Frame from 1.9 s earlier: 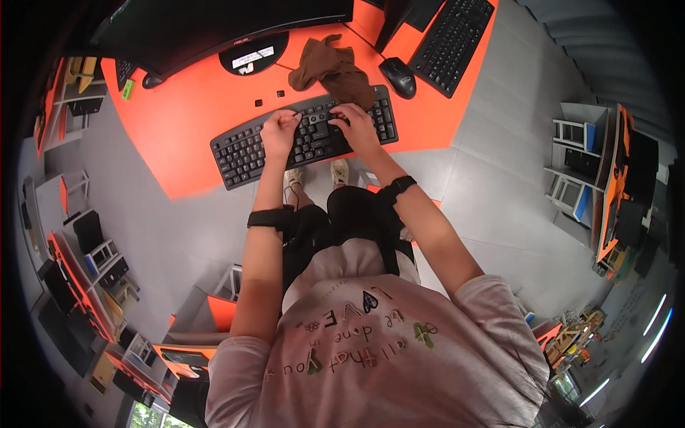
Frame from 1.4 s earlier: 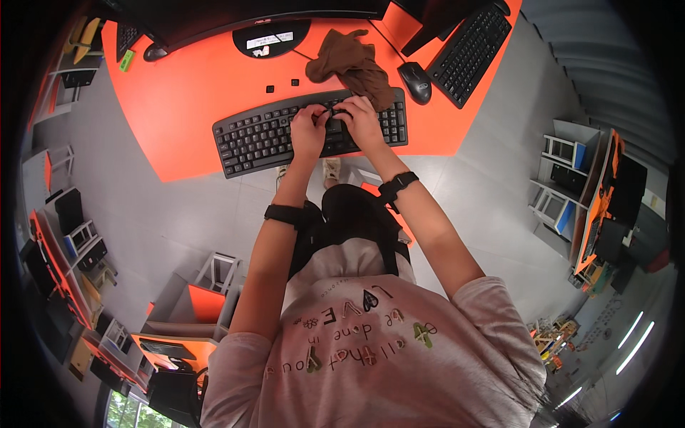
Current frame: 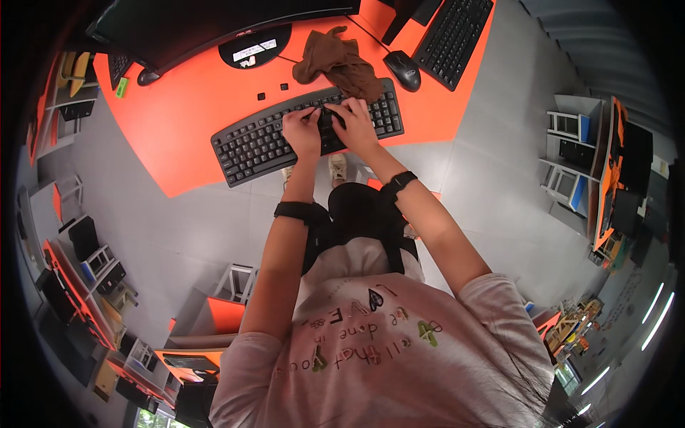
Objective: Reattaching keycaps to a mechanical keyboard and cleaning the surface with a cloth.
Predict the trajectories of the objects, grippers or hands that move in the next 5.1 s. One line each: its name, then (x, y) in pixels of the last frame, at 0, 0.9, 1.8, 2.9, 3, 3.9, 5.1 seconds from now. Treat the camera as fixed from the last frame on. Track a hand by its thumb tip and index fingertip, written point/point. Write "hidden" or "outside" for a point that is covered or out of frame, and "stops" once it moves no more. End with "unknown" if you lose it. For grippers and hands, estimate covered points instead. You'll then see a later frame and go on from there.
black keycap: (284, 87) (284, 87) (294, 88) (314, 121) (311, 121) hidden hidden
black keycap: (261, 96) (261, 96) (261, 96) (254, 132) (253, 133) (263, 151) (268, 154)
left hand: (317, 108)/(310, 107) (319, 109)/(301, 110) (239, 122)/(232, 114) (262, 130)/(257, 122) (262, 133)/(257, 125) (267, 151)/(263, 147) (270, 153)/(267, 150)
right hand: (335, 115)/(329, 103) (332, 117)/(331, 101) (296, 88)/(295, 80) (314, 122)/(315, 112) (312, 122)/(312, 113) (306, 118)/(307, 110) (305, 117)/(307, 110)

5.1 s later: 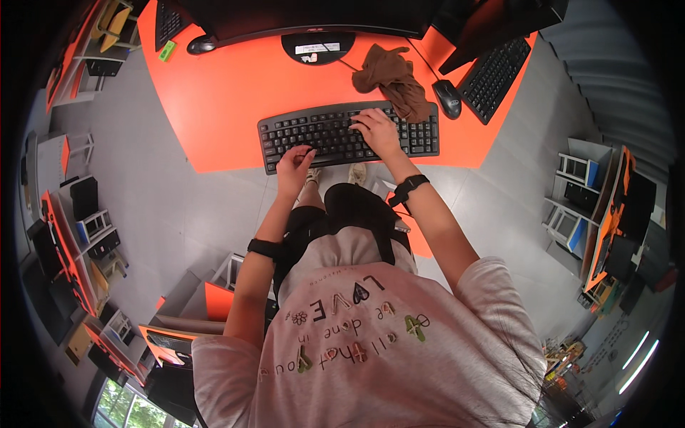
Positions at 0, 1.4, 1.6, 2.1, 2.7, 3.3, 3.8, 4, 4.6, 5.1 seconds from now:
black keycap: (311, 150) (318, 141) (316, 136) (328, 148) (331, 128) (334, 126) (333, 126) (333, 126) hidden hidden
left hand: (312, 150)/(309, 146) (311, 138)/(318, 133) (307, 131)/(319, 126) (324, 143)/(328, 140) (320, 141)/(322, 136) (306, 150)/(306, 145) (304, 149)/(305, 145) (294, 147)/(296, 145) (254, 153)/(256, 153) (264, 154)/(263, 154)
right hand: (354, 122)/(356, 117) (359, 119)/(365, 113) (330, 134)/(330, 120) (326, 149)/(324, 138) (330, 129)/(332, 116) (334, 129)/(333, 121) (334, 126)/(333, 119) (333, 129)/(333, 121) stops

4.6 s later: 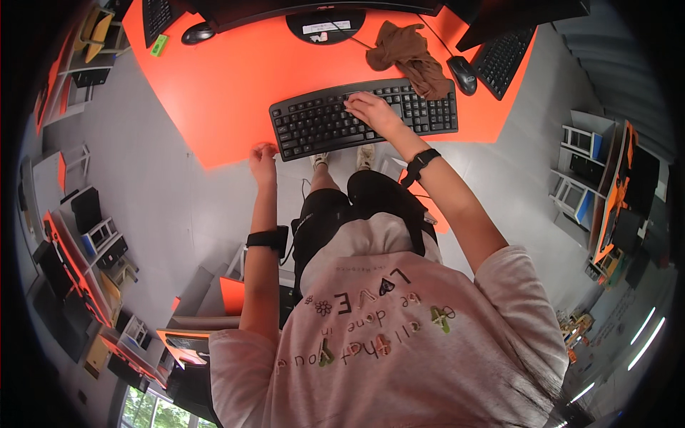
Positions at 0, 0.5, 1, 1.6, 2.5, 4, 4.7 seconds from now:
brown cloth: (409, 57) (409, 57) (409, 57) (415, 57) (340, 192) (363, 145) (364, 140)
left hand: (265, 141)/(267, 141) (276, 140)/(274, 140) (282, 134)/(275, 133) (298, 130)/(293, 118) (349, 209)/(345, 172) (311, 130)/(299, 109) (302, 143)/(291, 109)
right hand: (349, 108)/(348, 103) (348, 113)/(348, 105) (363, 105)/(360, 89) (437, 82)/(445, 79) (364, 205)/(364, 198) (384, 134)/(386, 125) (376, 122)/(381, 113)

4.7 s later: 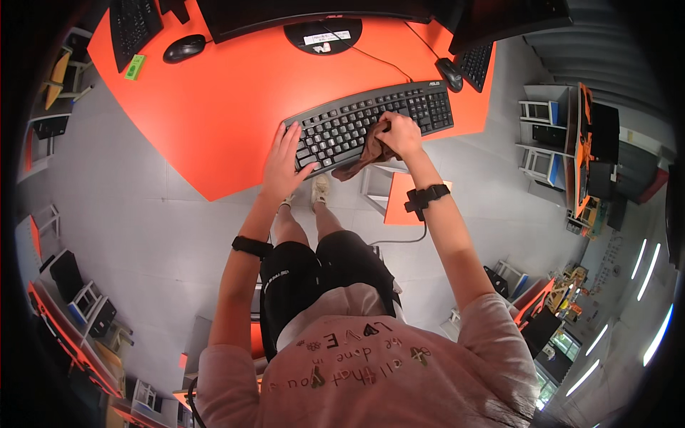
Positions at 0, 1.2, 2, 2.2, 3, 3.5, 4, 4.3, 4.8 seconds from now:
brown cloth: (371, 148) (376, 153) (367, 152) (363, 153) (362, 154) (356, 149) stops
right hand: (380, 129)/(382, 119) (382, 145)/(379, 137) (371, 146)/(369, 134) (367, 146)/(368, 137) (374, 141)/(376, 133) (361, 138)/(353, 131) (362, 139)/(354, 134) (359, 136)/(343, 126) (361, 136)/(345, 125)

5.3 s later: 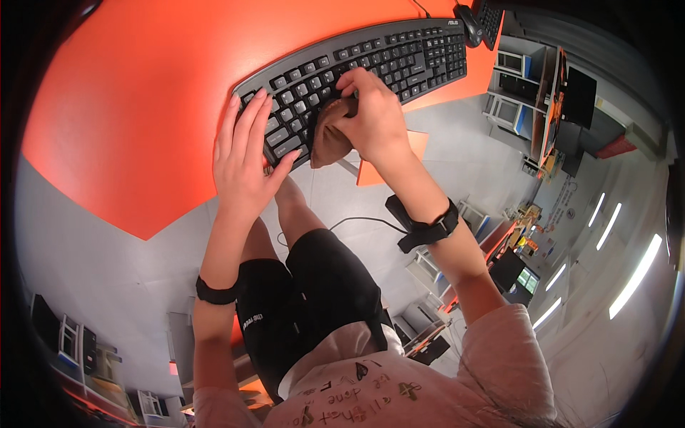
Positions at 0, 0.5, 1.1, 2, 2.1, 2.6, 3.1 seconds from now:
brown cloth: (333, 131) (328, 137) (319, 135) (312, 141) (309, 139) (320, 147) (306, 144)
right hand: (337, 109)/(344, 83) (335, 118)/(338, 95) (323, 113)/(328, 105) (314, 125)/(317, 112) (310, 123)/(311, 113) (317, 133)/(322, 119) (315, 123)/(310, 110)

